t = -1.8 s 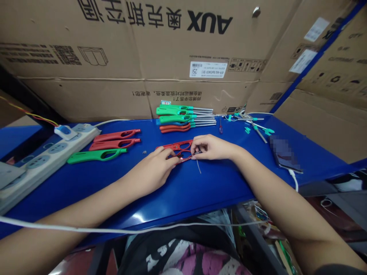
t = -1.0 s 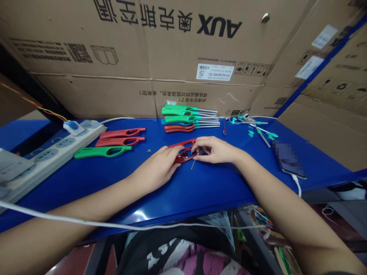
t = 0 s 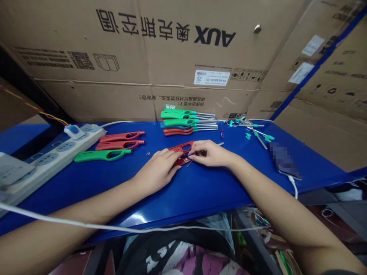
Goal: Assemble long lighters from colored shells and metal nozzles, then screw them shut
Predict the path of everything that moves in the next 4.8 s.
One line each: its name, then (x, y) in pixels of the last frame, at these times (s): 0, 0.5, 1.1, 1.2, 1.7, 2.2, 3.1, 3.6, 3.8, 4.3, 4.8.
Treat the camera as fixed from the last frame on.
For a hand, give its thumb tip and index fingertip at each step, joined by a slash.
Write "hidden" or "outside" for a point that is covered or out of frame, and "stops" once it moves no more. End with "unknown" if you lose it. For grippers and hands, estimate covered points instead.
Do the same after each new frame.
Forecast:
teal plastic trigger: hidden hidden hidden hidden (246, 132) (216, 148) (195, 154) (190, 159) (190, 159) (187, 161) (186, 161)
right hand: (190, 158)/(188, 159) (199, 141)/(197, 144) (245, 138)/(248, 133) (246, 138)/(247, 133) (243, 136)/(241, 135) (212, 147)/(211, 144) (199, 158)/(199, 156) (197, 159)/(196, 161) (198, 158)/(196, 160) (194, 161)/(193, 164) (193, 159)/(195, 163)

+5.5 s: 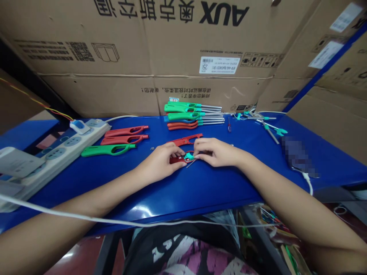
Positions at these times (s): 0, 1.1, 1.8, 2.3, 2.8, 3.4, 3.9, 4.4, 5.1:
left hand: (188, 163)/(186, 157) (189, 160)/(187, 161) (188, 156)/(185, 158) (190, 157)/(187, 158) (186, 153)/(186, 158) (186, 164)/(190, 152) (184, 163)/(192, 155) (184, 163)/(192, 156) (188, 150)/(191, 137)
right hand: (197, 157)/(197, 161) (193, 158)/(192, 158) (197, 156)/(197, 153) (200, 157)/(205, 155) (202, 162)/(208, 157) (242, 119)/(242, 115) (251, 115)/(254, 116) unknown

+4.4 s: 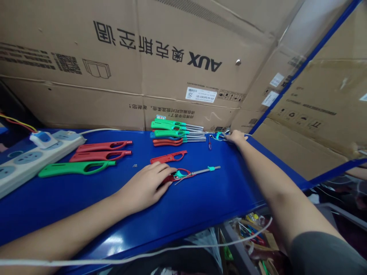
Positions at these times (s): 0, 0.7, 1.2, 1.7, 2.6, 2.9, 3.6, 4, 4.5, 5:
small white and silver lighter valve part: hidden (189, 124) (158, 156) (167, 164) (166, 170) (167, 171) (168, 170) (168, 171) (171, 171) (172, 171)
left hand: (170, 181)/(178, 173) (175, 168)/(177, 154) (168, 160)/(165, 165) (172, 171)/(169, 174) (172, 173)/(170, 169) (171, 173)/(171, 169) (172, 173)/(171, 169) (173, 173)/(172, 170) (173, 174)/(173, 172) (174, 174)/(175, 172)

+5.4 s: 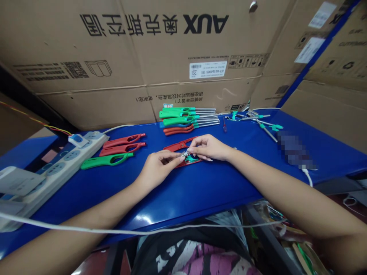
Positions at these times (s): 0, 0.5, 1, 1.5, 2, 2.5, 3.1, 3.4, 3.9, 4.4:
left hand: (184, 159)/(184, 158) (186, 160)/(187, 158) (186, 159)/(186, 157) (186, 158)/(186, 157) (184, 158)/(184, 158) (180, 165)/(179, 164) stops
right hand: (186, 151)/(191, 154) (185, 154)/(191, 155) (185, 152)/(190, 154) (186, 153)/(190, 153) (185, 150)/(189, 152) (189, 141)/(191, 146) (185, 157)/(185, 152) stops

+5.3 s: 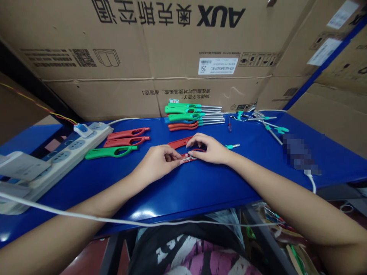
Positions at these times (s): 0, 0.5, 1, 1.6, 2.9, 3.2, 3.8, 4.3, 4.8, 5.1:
left hand: (185, 161)/(181, 160) (184, 160)/(183, 161) (183, 160)/(184, 163) (186, 165)/(191, 154) (186, 163)/(194, 159) stops
right hand: (190, 153)/(188, 148) (191, 156)/(187, 150) (192, 152)/(188, 149) (207, 149)/(212, 146) (203, 159)/(202, 156) (203, 156)/(202, 155) (207, 152)/(205, 150) (208, 156)/(210, 152) (201, 145)/(197, 143) (200, 141)/(194, 137)

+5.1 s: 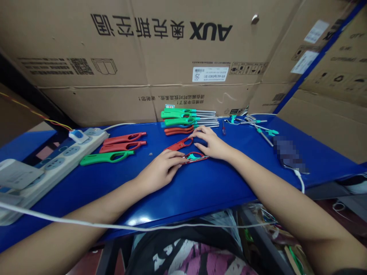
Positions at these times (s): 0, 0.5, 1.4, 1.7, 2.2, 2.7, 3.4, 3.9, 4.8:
red lighter shell half with metal nozzle: (187, 160) (185, 160) (185, 162) (185, 163) (185, 163) (183, 156) (182, 151) (181, 155) (182, 156)
red lighter shell cover half: (180, 144) (185, 144) (184, 158) (184, 159) (184, 159) (182, 153) (181, 148) (179, 152) (181, 153)
left hand: (181, 164)/(191, 162) (178, 155)/(183, 145) (178, 162)/(179, 157) (178, 164)/(181, 159) (177, 165)/(178, 160) (177, 159)/(176, 158) (174, 153)/(174, 153) (177, 159)/(179, 149) (179, 160)/(179, 155)
right hand: (196, 145)/(189, 141) (195, 141)/(196, 141) (195, 162)/(191, 153) (195, 163)/(191, 154) (194, 164)/(192, 155) (191, 156)/(193, 155) (193, 152)/(193, 147) (194, 150)/(196, 150) (191, 153)/(188, 151)

